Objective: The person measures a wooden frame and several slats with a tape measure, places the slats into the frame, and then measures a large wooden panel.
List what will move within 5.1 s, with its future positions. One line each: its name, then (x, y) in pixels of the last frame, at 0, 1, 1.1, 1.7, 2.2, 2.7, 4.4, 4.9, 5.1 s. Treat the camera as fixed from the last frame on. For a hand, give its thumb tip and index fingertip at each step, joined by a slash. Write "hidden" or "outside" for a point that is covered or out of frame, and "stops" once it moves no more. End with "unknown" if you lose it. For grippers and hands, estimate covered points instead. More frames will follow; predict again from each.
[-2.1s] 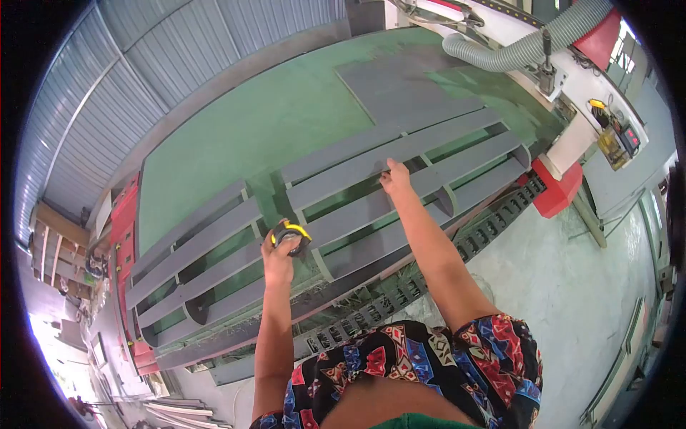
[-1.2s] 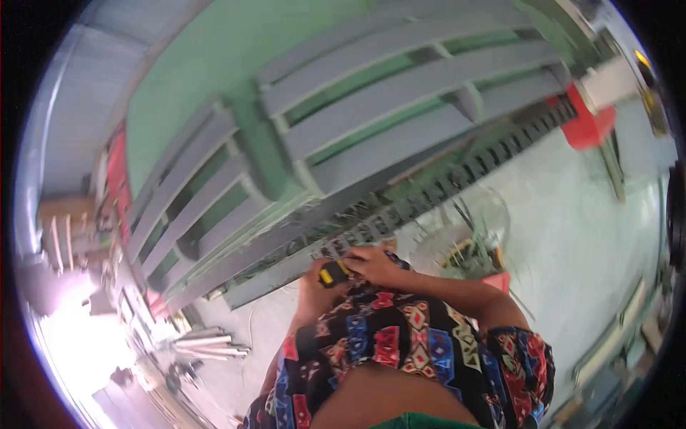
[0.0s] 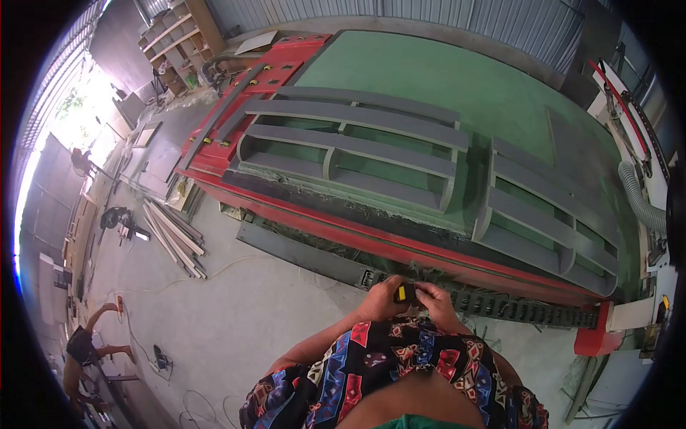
yellow and black tape measure: (405, 294) (403, 270) (404, 270) (413, 267) (435, 282) (476, 267) (533, 160) (541, 162) (538, 162)
left hand: (407, 307)/(406, 283) (411, 285)/(408, 261) (411, 285)/(409, 261) (419, 277)/(420, 258) (438, 299)/(442, 274) (471, 284)/(477, 258) (483, 163)/(478, 141) (490, 164)/(486, 141) (484, 164)/(481, 141)
right hand: (420, 291)/(415, 286) (418, 287)/(421, 267) (418, 287)/(421, 267) (427, 283)/(430, 266) (452, 290)/(449, 294) (507, 275)/(506, 281) (623, 243)/(624, 243) stops

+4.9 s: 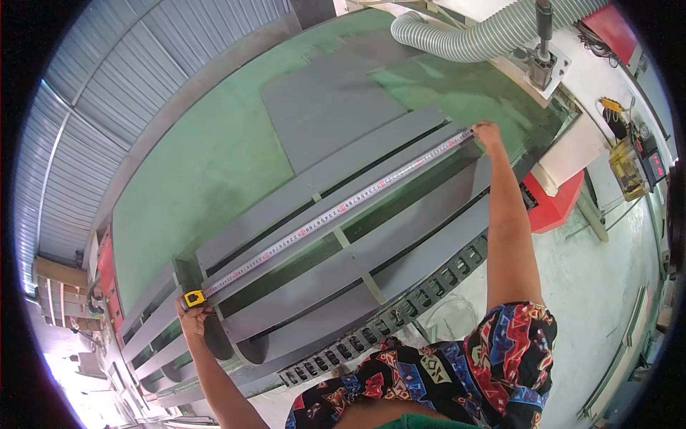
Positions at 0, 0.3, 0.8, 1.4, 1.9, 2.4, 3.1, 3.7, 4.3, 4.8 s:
yellow and black tape measure: (193, 299) (193, 299) (186, 305) (185, 302) (188, 311) (225, 365) (277, 386) (250, 428) outside outside
left hand: (200, 309)/(184, 291) (200, 310)/(184, 292) (196, 313)/(181, 295) (195, 309)/(180, 294) (197, 318)/(177, 304) (239, 365)/(214, 354) (288, 396)/(266, 384) outside/(243, 425) outside outside
right hand: (471, 125)/(472, 127) (472, 126)/(472, 128) (470, 126)/(471, 126) (471, 126)/(472, 126) (479, 111)/(479, 111) (352, 226)/(352, 224) (282, 372)/(287, 374) (248, 428)/(252, 420) outside outside

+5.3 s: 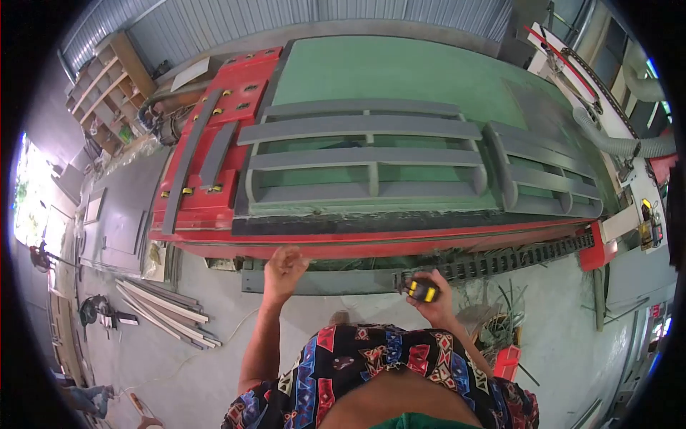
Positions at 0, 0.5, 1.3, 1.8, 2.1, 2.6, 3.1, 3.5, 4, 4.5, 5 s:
yellow and black tape measure: (422, 291) (301, 260) (181, 253) (183, 245) (171, 239) (163, 254) (155, 265) (170, 218) (216, 189) (224, 178) (226, 171)
long gray wooden slat: (187, 153) (187, 153) (197, 161) (205, 160) (201, 163) (202, 182) (202, 158) (289, 145) (344, 148) (351, 146) (353, 145)
left hand: (310, 264)/(302, 251) (313, 262)/(300, 242) (165, 234)/(176, 235) (171, 227)/(182, 228) (161, 223)/(171, 222) (151, 237)/(166, 239) (148, 246)/(159, 249) (164, 196)/(170, 196) (214, 164)/(214, 153) (224, 154)/(227, 146) (231, 150)/(235, 142)
right hand: (439, 270)/(420, 275) (310, 233)/(296, 244) (208, 218)/(214, 234) (188, 208)/(195, 217) (176, 187)/(184, 194) (173, 170)/(176, 170) (166, 157)/(169, 152) (235, 138)/(243, 135) (313, 138)/(317, 141) (322, 133)/(323, 138) (322, 133)/(321, 139)

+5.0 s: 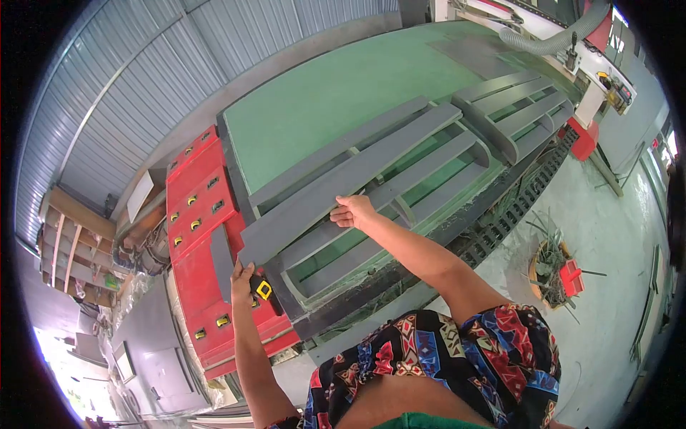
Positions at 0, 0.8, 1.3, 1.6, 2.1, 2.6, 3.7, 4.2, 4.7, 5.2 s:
yellow and black tape measure: (262, 289) (258, 273) (258, 272) (257, 271) (259, 271) (274, 292) (294, 412) (288, 413) (269, 402) (271, 393)
long gray wooden slat: (345, 183) (346, 177) (345, 177) (347, 176) (346, 177) (341, 185) (230, 274) (210, 315) (205, 308) (203, 299)
left hand: (253, 265)/(249, 254) (250, 250)/(242, 239) (249, 249)/(243, 239) (248, 247)/(245, 240) (249, 248)/(236, 239) (258, 268)/(258, 266) (278, 398)/(288, 397) (270, 404)/(279, 403) (248, 391)/(257, 390) (248, 380)/(256, 372)
right hand: (337, 196)/(337, 203) (337, 191)/(340, 201) (335, 191)/(339, 204) (336, 190)/(339, 204) (335, 190)/(338, 203) (338, 188)/(340, 195) (226, 288)/(226, 286) (210, 322)/(211, 321) (204, 314)/(211, 313) (250, 328)/(258, 325)

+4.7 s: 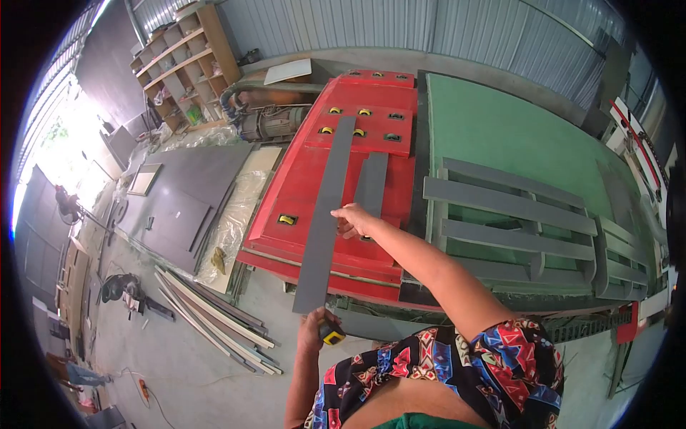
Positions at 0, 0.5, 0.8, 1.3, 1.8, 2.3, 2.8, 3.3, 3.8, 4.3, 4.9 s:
yellow and black tape measure: (331, 335) (319, 324) (321, 301) (315, 276) (364, 313) (436, 316) (470, 295) (480, 287) (481, 288) (466, 301) (465, 302)
long gray wooden slat: (327, 207) (327, 198) (329, 187) (324, 178) (324, 186) stops
left hand: (320, 312)/(329, 316) (312, 298)/(319, 295) (309, 279)/(320, 278) (307, 252)/(312, 256) (351, 297)/(365, 301) (431, 308)/(435, 304) (465, 288)/(468, 286) (481, 295)/(476, 276) (481, 295)/(475, 276) (469, 311)/(470, 293) (464, 311)/(472, 291)
right hand: (332, 213)/(334, 216) (363, 258)/(365, 260) (374, 265)/(375, 268) (390, 272)/(390, 274) (392, 303)/(390, 294) (443, 309)/(441, 303) (482, 300)/(481, 289) (492, 296)/(490, 283) (495, 293)/(489, 292) (478, 300)/(476, 301) (475, 299)/(479, 301)

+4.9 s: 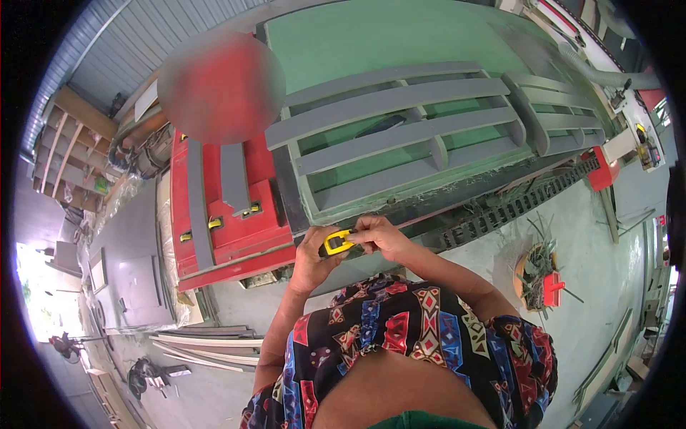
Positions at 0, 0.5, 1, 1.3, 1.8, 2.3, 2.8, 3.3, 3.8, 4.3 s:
yellow and black tape measure: (337, 243) (288, 221) (288, 193) (288, 189) (287, 188) (287, 183) stops
left hand: (341, 253)/(335, 230) (293, 230)/(287, 209) (291, 204)/(288, 184) (290, 200)/(287, 179) (289, 199)/(286, 178) (289, 194)/(288, 175) stops
right hand: (351, 234)/(358, 234) (422, 172)/(428, 172) (450, 147)/(453, 150) (443, 140)/(445, 144) stops

